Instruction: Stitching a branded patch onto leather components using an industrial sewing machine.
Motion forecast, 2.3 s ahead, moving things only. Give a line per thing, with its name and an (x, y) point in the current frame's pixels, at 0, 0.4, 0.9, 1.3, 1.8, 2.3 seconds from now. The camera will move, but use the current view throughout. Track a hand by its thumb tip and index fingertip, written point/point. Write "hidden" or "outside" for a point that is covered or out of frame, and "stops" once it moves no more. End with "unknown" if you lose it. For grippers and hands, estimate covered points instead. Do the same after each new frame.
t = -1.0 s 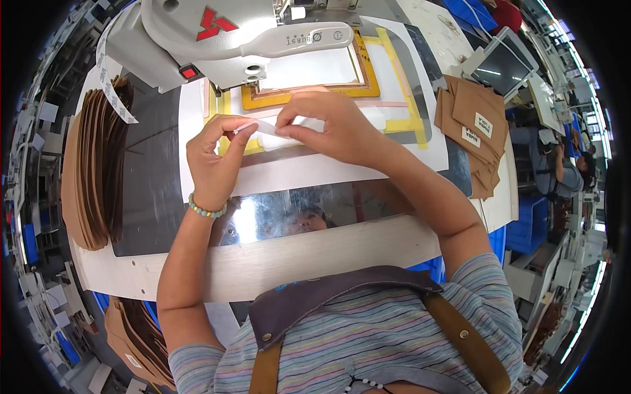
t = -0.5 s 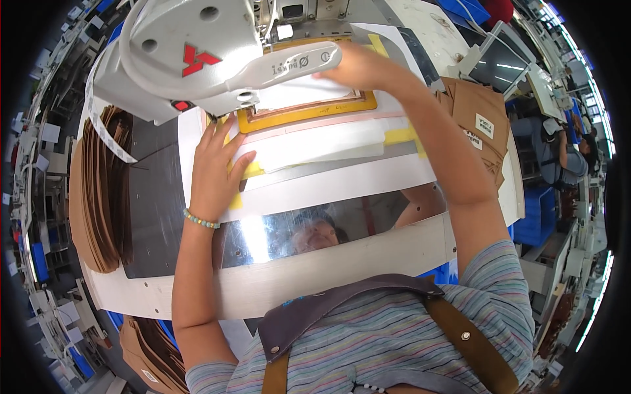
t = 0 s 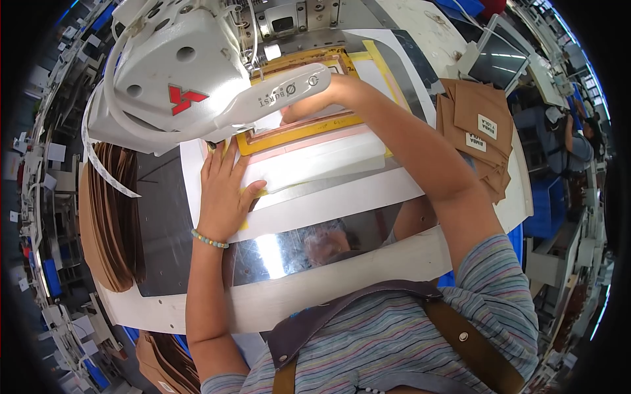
right hand: (283, 123)/(296, 112) (278, 127)/(288, 116) (348, 99)/(346, 98) (349, 107)/(347, 103) (351, 91)/(351, 95) (351, 104)/(361, 105)

